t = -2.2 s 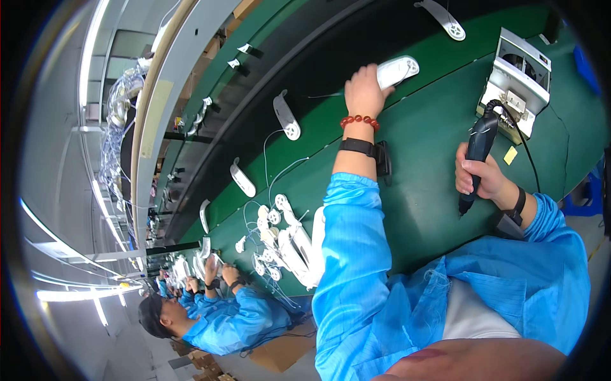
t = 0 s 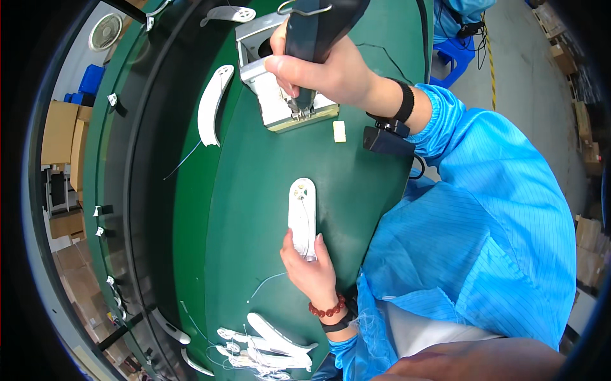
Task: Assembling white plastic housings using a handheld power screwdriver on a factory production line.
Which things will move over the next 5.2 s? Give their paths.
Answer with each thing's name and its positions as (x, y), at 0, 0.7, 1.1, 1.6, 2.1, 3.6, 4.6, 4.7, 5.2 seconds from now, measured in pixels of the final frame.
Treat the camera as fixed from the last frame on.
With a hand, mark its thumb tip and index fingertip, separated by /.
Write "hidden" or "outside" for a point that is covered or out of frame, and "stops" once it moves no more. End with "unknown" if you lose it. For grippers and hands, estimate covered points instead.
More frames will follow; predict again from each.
black power screwdriver: (313, 38) (299, 129) (284, 158) (275, 161) (287, 165) (311, 222) (315, 244) (315, 248) (333, 260)
white plastic housing with wire: (303, 219) (318, 207) (319, 214) (316, 216) (316, 218) (313, 231) (312, 242) (312, 243) (316, 247)
left hand: (318, 237)/(287, 231) (326, 227)/(291, 213) (325, 236)/(291, 223) (324, 240)/(288, 228) (321, 244)/(289, 232) (318, 261)/(286, 250) (316, 272)/(285, 262) (317, 272)/(285, 262) (323, 279)/(294, 269)
right hand: (267, 71)/(282, 75) (260, 173)/(282, 165) (254, 201)/(277, 193) (248, 204)/(265, 196) (251, 167)/(264, 165) (274, 245)/(282, 236) (279, 273)/(294, 265) (280, 276)/(299, 269) (296, 287)/(303, 277)

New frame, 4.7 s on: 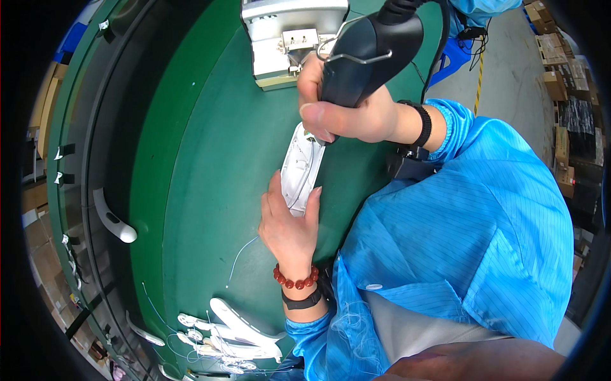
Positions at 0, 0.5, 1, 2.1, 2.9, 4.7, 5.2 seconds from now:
black power screwdriver: (358, 69) (380, 76) (344, 19) (315, 131) (291, 164) (272, 203) (293, 253)
white plastic housing with wire: (302, 170) (330, 187) (314, 217) (286, 248) (274, 270) (140, 279) (140, 279)
left hand: (313, 190)/(276, 172) (321, 197)/(287, 180) (315, 208)/(279, 193) (306, 220)/(282, 202) (301, 232)/(289, 219) (219, 263)/(210, 254) unknown
right hand: (299, 120)/(325, 115) (325, 125)/(333, 116) (300, 8)/(313, 29) (259, 188)/(280, 175) (253, 223)/(258, 211) (258, 212)/(253, 208) (405, 335)/(357, 359)

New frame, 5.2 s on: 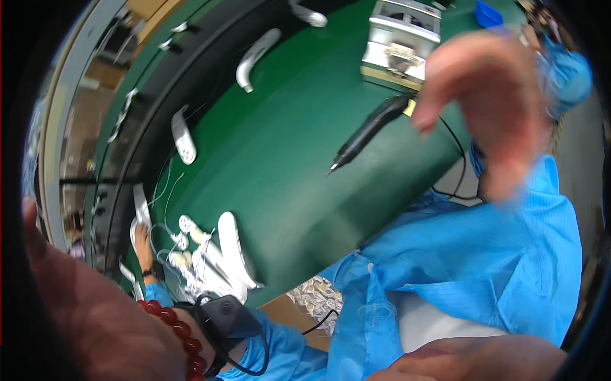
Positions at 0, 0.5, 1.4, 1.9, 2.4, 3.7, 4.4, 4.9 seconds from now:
black power screwdriver: (370, 130) (370, 130) (370, 130) (370, 130) (370, 130) (370, 130) (374, 138) (440, 22)
white plastic housing with wire: (182, 135) (182, 135) (182, 135) (182, 135) (182, 135) (243, 76) (304, 198) (319, 185)

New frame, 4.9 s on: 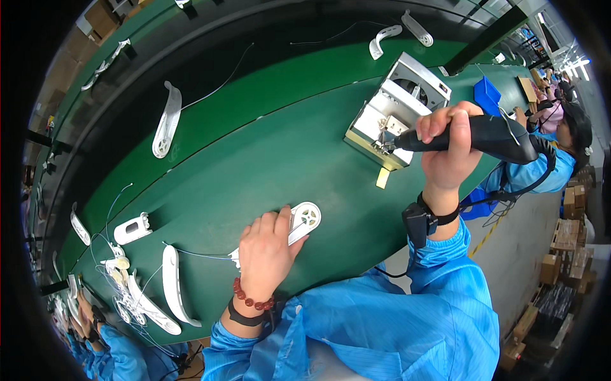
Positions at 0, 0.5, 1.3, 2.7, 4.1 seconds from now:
black power screwdriver: (466, 139) (454, 128) (414, 179) (395, 173) (426, 166)
right hand: (457, 113)/(457, 108) (442, 104)/(441, 102) (401, 173)/(393, 156) (345, 176)/(352, 167) (411, 152)/(405, 148)

